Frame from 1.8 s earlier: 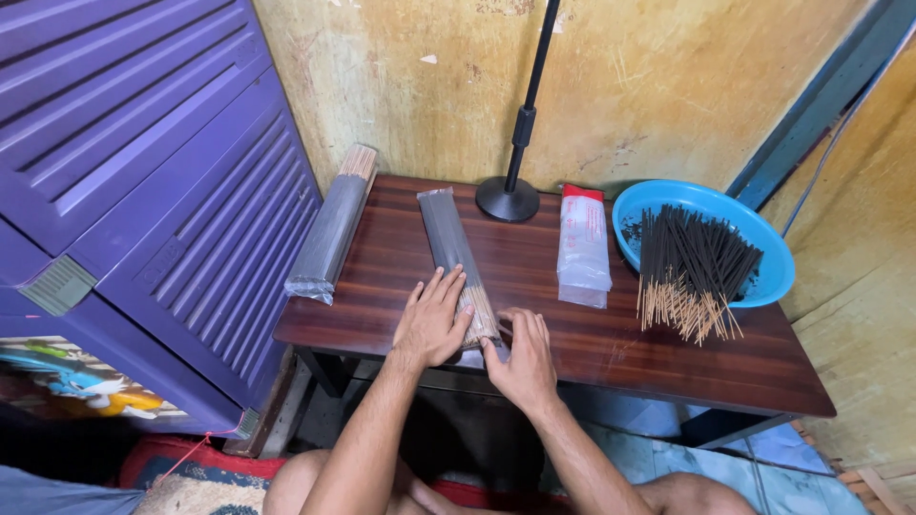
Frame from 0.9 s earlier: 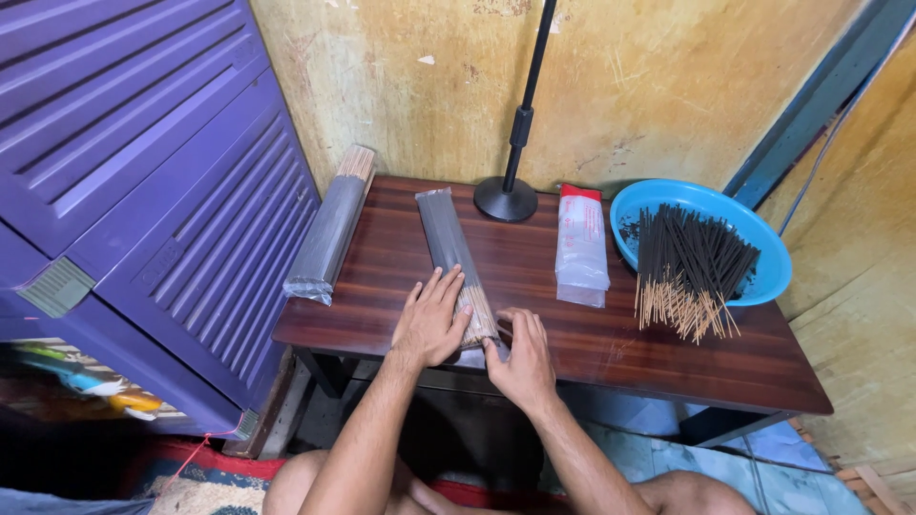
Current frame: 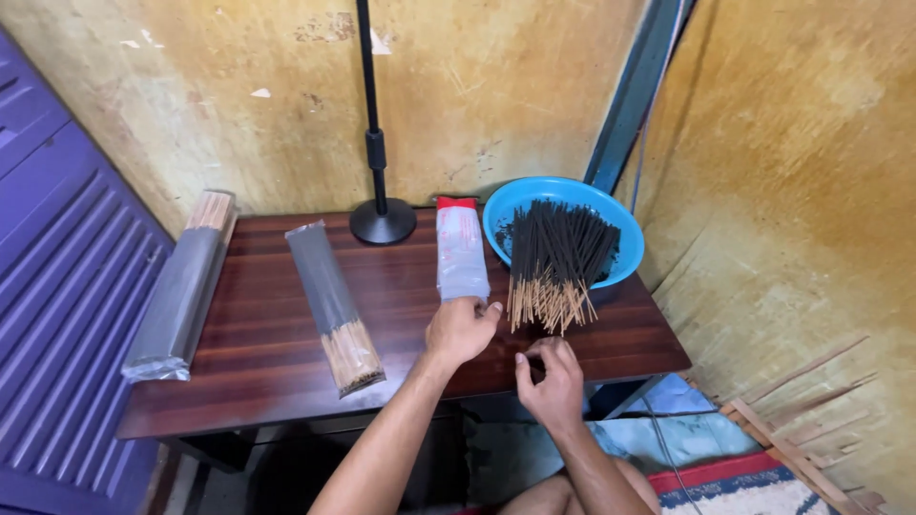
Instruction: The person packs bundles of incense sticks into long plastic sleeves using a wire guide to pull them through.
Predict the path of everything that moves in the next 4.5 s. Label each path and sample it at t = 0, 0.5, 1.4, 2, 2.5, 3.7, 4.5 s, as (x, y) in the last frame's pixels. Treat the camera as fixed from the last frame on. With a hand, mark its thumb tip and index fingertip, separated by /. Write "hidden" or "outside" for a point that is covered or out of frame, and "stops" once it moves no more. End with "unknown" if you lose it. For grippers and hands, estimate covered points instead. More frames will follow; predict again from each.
black incense stick: hidden (501, 283) (337, 356) (334, 380) (337, 397) (415, 474) (406, 481)
left hand: (494, 308)/(483, 320) (475, 327)/(474, 336) (340, 383)/(337, 357) (361, 400)/(360, 393) (336, 397)/(340, 390) (340, 395)/(338, 381) (355, 392)/(362, 405)
right hand: (523, 359)/(528, 356) (525, 366)/(528, 366) (393, 424)/(380, 426) (384, 429)/(379, 415) (373, 433)/(378, 409) (403, 446)/(399, 441) (372, 413)/(372, 406)

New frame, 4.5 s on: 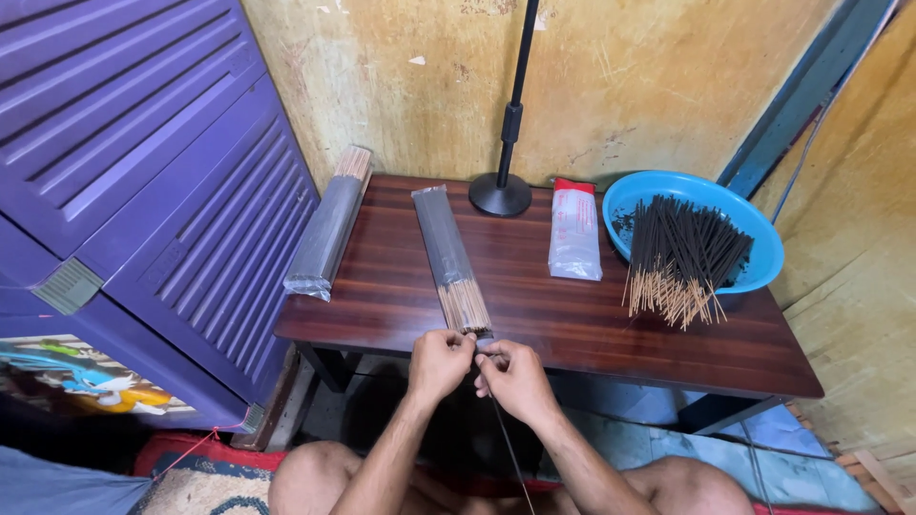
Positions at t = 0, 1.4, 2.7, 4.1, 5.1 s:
black incense stick: (504, 429) (479, 369) (467, 327) hidden hidden
left hand: (468, 339)/(470, 352) (462, 295)/(451, 261) (464, 299)/(458, 269) (464, 297)/(458, 268) (463, 294)/(446, 264)
right hand: (483, 360)/(481, 355) (469, 341)/(471, 342) (475, 359)/(478, 361) (478, 346)/(488, 336) (475, 339)/(497, 335)

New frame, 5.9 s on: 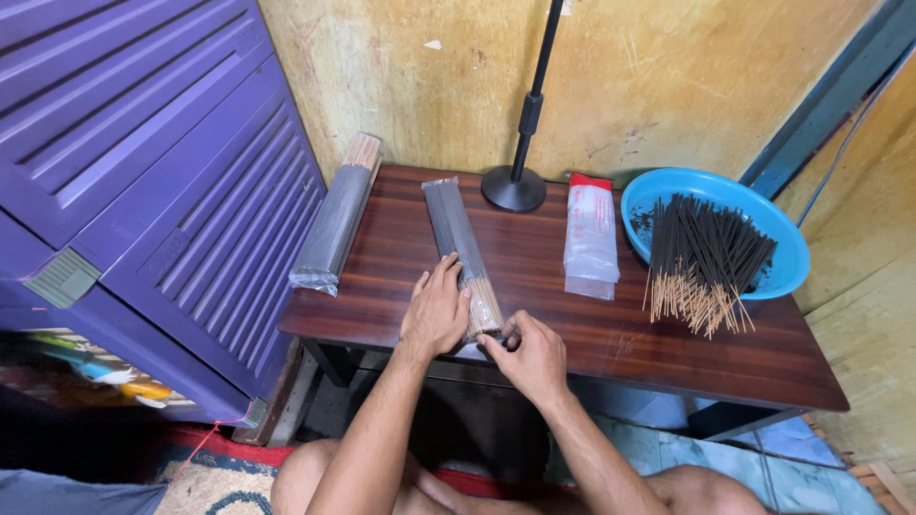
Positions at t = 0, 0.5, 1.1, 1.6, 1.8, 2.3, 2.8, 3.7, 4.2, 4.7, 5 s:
black incense stick: hidden hidden hidden hidden hidden hidden hidden (652, 273) (653, 269) (566, 301) (502, 300)
left hand: (466, 291)/(458, 268) (466, 291)/(458, 267) (466, 291)/(459, 266) (468, 293)/(463, 265) (468, 294)/(468, 267) (468, 294)/(468, 266) (469, 295)/(469, 267) (578, 302)/(574, 293) (630, 307)/(628, 322) (552, 377)/(547, 379) (483, 355)/(488, 353)
right hand: (485, 345)/(508, 339) (484, 341)/(487, 335) (490, 331)/(494, 330) (485, 337)/(490, 333) (484, 337)/(494, 332) (488, 336)/(501, 330) (494, 335)/(506, 330) (654, 349)/(657, 359) (658, 352)/(661, 363) (550, 345)/(546, 338) (517, 361)/(508, 357)

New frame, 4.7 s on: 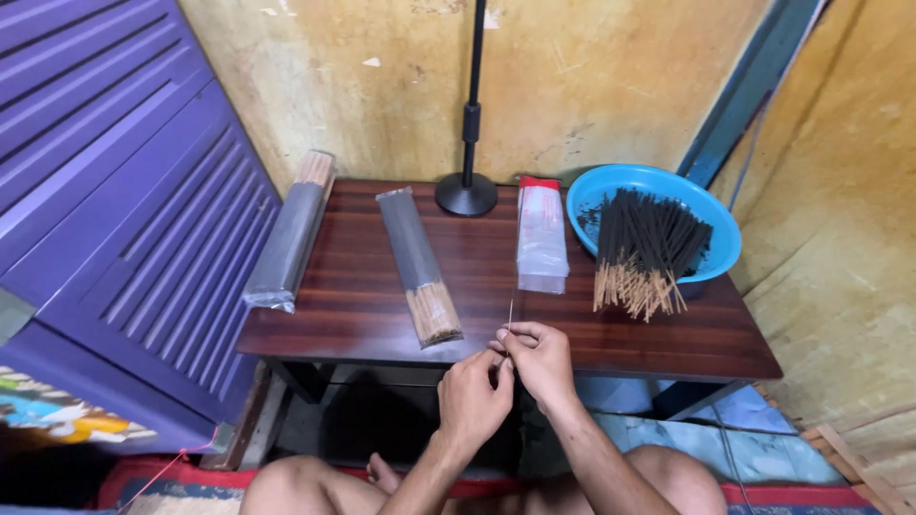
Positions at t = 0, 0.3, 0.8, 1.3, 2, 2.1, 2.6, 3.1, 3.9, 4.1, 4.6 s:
black incense stick: (512, 293) (452, 297) (412, 342) (413, 358) (466, 411) (473, 411) (485, 427) (478, 428) (468, 418) (455, 406) (451, 373)
left hand: (506, 367)/(502, 370) (441, 352)/(446, 350) (425, 340)/(432, 333) (395, 338)/(404, 330) (438, 351)/(442, 348) (436, 350)/(434, 342) (425, 340)/(424, 326) (432, 341)/(422, 335) (445, 347)/(440, 365) (434, 335)/(431, 352) (433, 310)/(424, 278)
right hand: (505, 337)/(502, 331) (473, 355)/(465, 352) (454, 392)/(463, 368) (465, 390)/(461, 398) (460, 389)/(454, 386) (468, 388)/(463, 387) (478, 395)/(473, 393) (462, 374)/(458, 372) (454, 379)/(450, 375) (454, 396)/(452, 384) (444, 357)/(450, 353)

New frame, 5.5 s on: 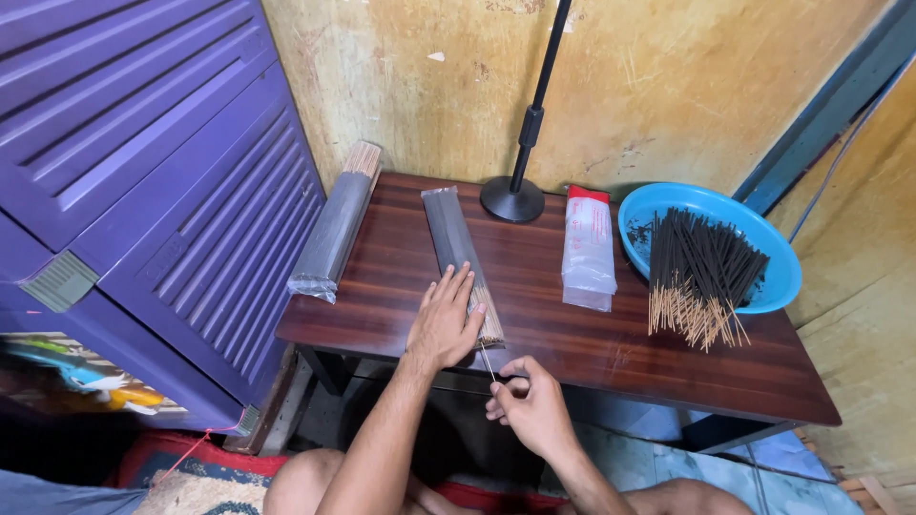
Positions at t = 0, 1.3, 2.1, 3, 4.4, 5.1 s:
left hand: (479, 308)/(467, 276) (477, 306)/(471, 280) (477, 306)/(472, 279) (479, 308)/(473, 281) (493, 304)/(479, 279) (646, 322)/(645, 332)
right hand: (499, 387)/(501, 377) (487, 352)/(505, 319) (490, 349)/(514, 316) (497, 345)/(515, 315) (612, 356)/(614, 368) (649, 374)/(652, 379)

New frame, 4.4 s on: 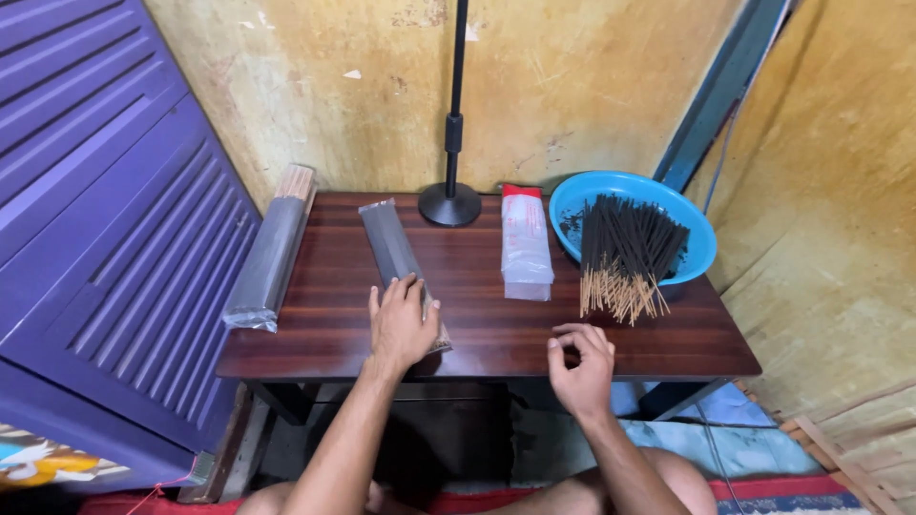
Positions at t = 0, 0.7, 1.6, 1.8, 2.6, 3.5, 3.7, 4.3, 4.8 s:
black incense stick: hidden (588, 269) (521, 277) (473, 304) (407, 356) (475, 427) (482, 432) (471, 434) (457, 429)
left hand: (435, 307)/(420, 285) (581, 304)/(582, 314) (491, 360)/(490, 368) (462, 383)/(458, 388) (427, 362)/(430, 358) (405, 360)/(400, 346) (413, 360)/(405, 344) (412, 354)/(405, 343) (421, 357)/(421, 369)
right hand: (551, 340)/(554, 352) (587, 352)/(590, 356) (506, 342)/(499, 339) (470, 357)/(465, 353) (440, 391)/(439, 374) (461, 400)/(457, 392) (469, 410)/(466, 402) (457, 406)/(454, 400) (448, 411)/(446, 396)

